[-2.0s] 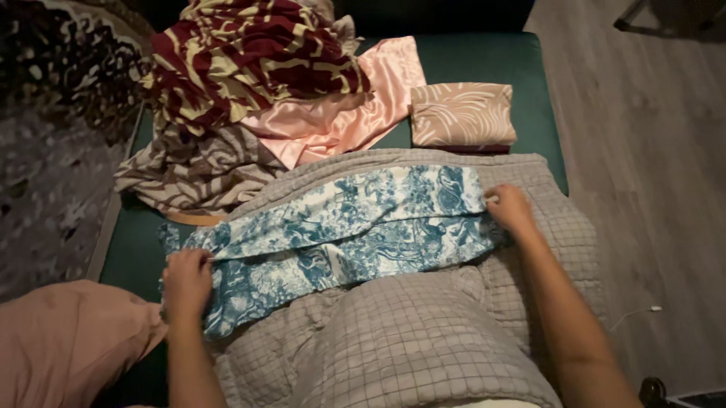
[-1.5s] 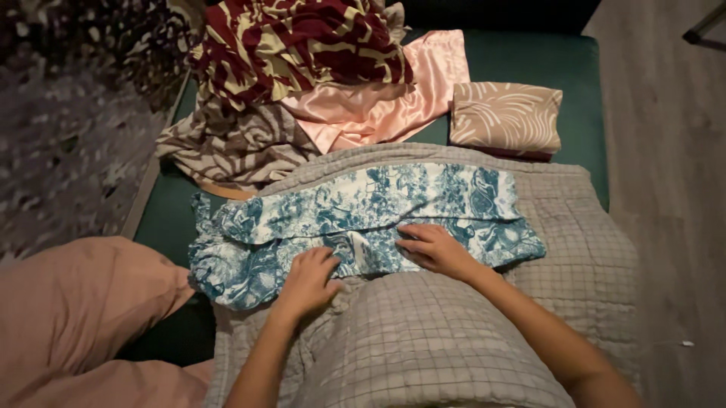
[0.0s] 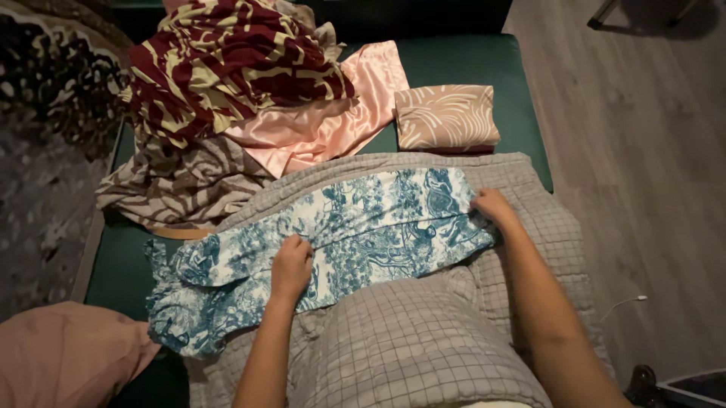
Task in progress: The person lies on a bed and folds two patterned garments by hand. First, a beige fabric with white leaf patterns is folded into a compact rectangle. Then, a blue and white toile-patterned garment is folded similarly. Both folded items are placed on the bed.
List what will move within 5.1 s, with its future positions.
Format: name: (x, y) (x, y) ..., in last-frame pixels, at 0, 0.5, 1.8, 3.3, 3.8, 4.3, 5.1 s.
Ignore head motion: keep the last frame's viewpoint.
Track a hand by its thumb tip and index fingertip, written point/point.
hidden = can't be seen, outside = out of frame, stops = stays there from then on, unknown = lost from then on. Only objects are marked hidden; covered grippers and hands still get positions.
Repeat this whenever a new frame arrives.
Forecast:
blue and white toile-patterned garment: (335, 243) (364, 226) (367, 239) (364, 237) (368, 233) (368, 232) (363, 240)
left hand: (306, 253)/(306, 251) (312, 259)/(313, 237) (233, 251)/(240, 242) (271, 214)/(276, 204) (333, 190)/(323, 193) (378, 241)/(355, 203) (349, 280)/(336, 252)
right hand: (468, 204)/(474, 202) (538, 134)/(532, 135) (343, 268)/(335, 258) (366, 234)/(361, 229) (382, 253)/(378, 252) (400, 218)/(399, 192) (379, 215)/(374, 189)

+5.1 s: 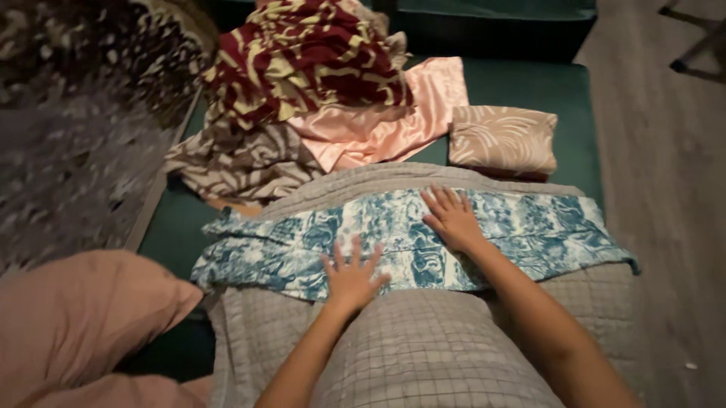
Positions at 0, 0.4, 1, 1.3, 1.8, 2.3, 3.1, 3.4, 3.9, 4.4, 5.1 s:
blue and white toile-patterned garment: (406, 241) (412, 242) (412, 243) (411, 244) (413, 245) (410, 245) (416, 244) (415, 245) (424, 248) (452, 241) (455, 239)
left hand: (387, 277)/(377, 248) (268, 245)/(253, 234) (231, 257)/(236, 249) (202, 254)/(201, 248) (168, 247)/(157, 235) (209, 229)/(204, 216) (213, 252)/(216, 252) (225, 247)/(222, 248) (214, 210)/(207, 204) (295, 224)/(285, 215) (303, 240)/(295, 240)
right hand: (427, 220)/(426, 193) (365, 275)/(349, 253) (355, 284)/(336, 265) (356, 283)/(337, 265) (355, 284)/(337, 266) (357, 286)/(338, 269) (359, 283)/(341, 265) (357, 284)/(339, 267) (360, 275)/(345, 251) (423, 205)/(398, 215) (453, 249)/(448, 246)

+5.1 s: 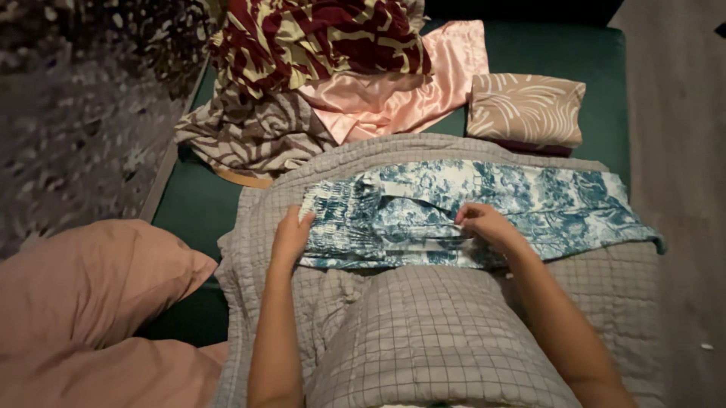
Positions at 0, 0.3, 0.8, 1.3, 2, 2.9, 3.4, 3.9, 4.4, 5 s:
blue and white toile-patterned garment: (465, 215) (462, 214) (460, 218) (460, 219) (457, 219) (458, 215) (456, 214) (456, 216) (449, 215) (458, 210)
left hand: (311, 215)/(303, 214) (314, 215)/(305, 211) (309, 209)/(306, 215) (312, 195)/(299, 201) (314, 195)/(299, 203) (340, 202)/(326, 182) (393, 216)/(387, 188) (394, 219)/(389, 190) (346, 201)/(329, 180) (290, 200)/(283, 187)
right hand: (462, 226)/(458, 223) (446, 245)/(451, 220) (469, 212)/(477, 225) (469, 182)/(477, 185) (448, 225)/(459, 182) (451, 214)/(466, 189) (478, 207)/(485, 180) (415, 221)/(414, 192) (593, 197)/(608, 214) (653, 120)/(673, 121)

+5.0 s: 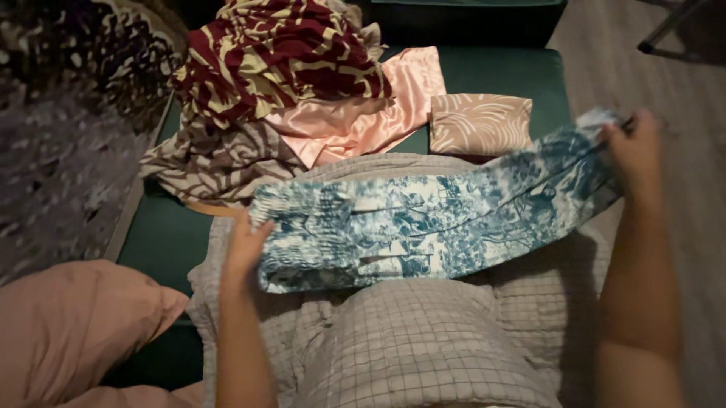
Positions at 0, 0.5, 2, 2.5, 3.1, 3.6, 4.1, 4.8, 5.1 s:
blue and white toile-patterned garment: (437, 224) (354, 236) (351, 234) (352, 230) (354, 233) (358, 241) (365, 240) (397, 229) (400, 222)
left hand: (271, 224)/(263, 211) (207, 278)/(188, 274) (368, 229)/(362, 227) (393, 225)/(391, 197) (404, 271)/(393, 228) (353, 261)/(351, 234) (217, 279)/(203, 297) (265, 240)/(265, 227) (301, 229)/(302, 239)
right hand: (606, 132)/(623, 132) (504, 184)/(521, 168) (497, 177)/(498, 173) (470, 177)/(474, 162) (439, 233)/(435, 202) (433, 215)/(430, 184) (315, 282)/(303, 239) (343, 210)/(322, 232) (353, 224)/(333, 244)

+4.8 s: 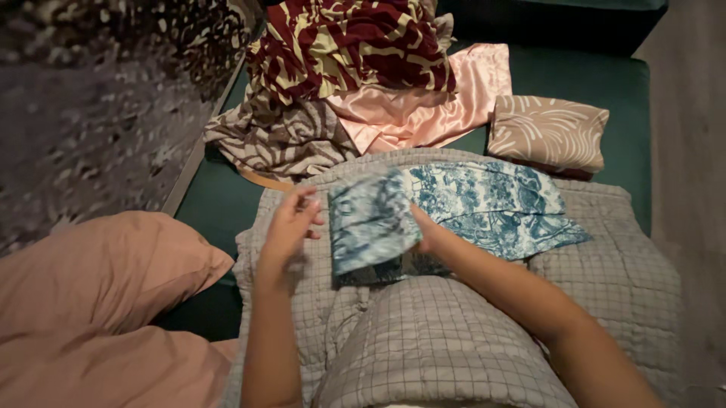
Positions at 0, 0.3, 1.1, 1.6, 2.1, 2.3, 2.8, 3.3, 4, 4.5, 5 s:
left hand: (315, 209)/(316, 198) (347, 205)/(345, 216) (327, 220)/(323, 200) (411, 283)/(423, 264) (354, 266)/(329, 250) (348, 281)/(324, 247) (352, 278)/(323, 244) (410, 265)/(410, 261) (404, 241)/(393, 206) (406, 243)/(389, 203) (346, 205)/(335, 197)
right hand: (392, 192)/(368, 211) (398, 208)/(375, 225) (391, 224)/(400, 177) (394, 171)/(398, 168) (339, 186)/(342, 173) (337, 189)/(336, 181) (336, 175)/(342, 172) (396, 188)/(401, 183) (400, 244)/(399, 205) (541, 209)/(557, 201) (545, 187)/(543, 186)

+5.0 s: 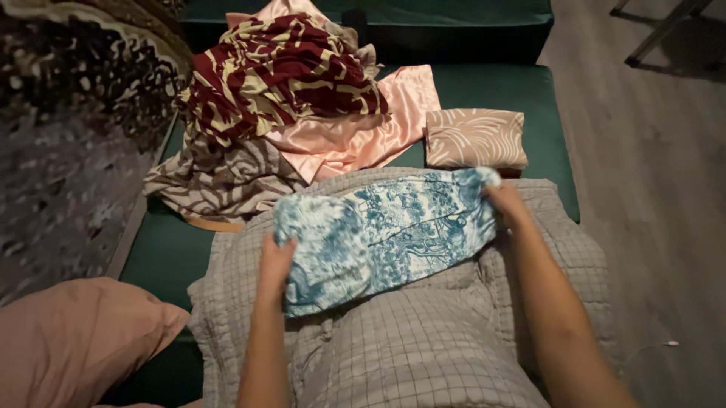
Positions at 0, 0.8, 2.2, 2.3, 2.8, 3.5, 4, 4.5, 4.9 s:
blue and white toile-patterned garment: (386, 236) (342, 252) (337, 260) (338, 263) (343, 258) (344, 255) (353, 252) (372, 247) (380, 245)
left hand: (296, 238)/(284, 232) (345, 269)/(344, 253) (380, 259)/(379, 255) (383, 261)/(379, 255) (381, 261)/(376, 252) (376, 274)/(370, 263) (249, 281)/(223, 280) (293, 268)/(289, 239) (309, 255)/(309, 252)
right hand: (481, 189)/(480, 188) (470, 259)/(469, 224) (430, 180)/(436, 177) (422, 181)/(425, 176) (447, 189)/(456, 174) (454, 207)/(462, 188) (296, 270)/(298, 249) (305, 255)/(289, 254) (326, 283)/(314, 290)

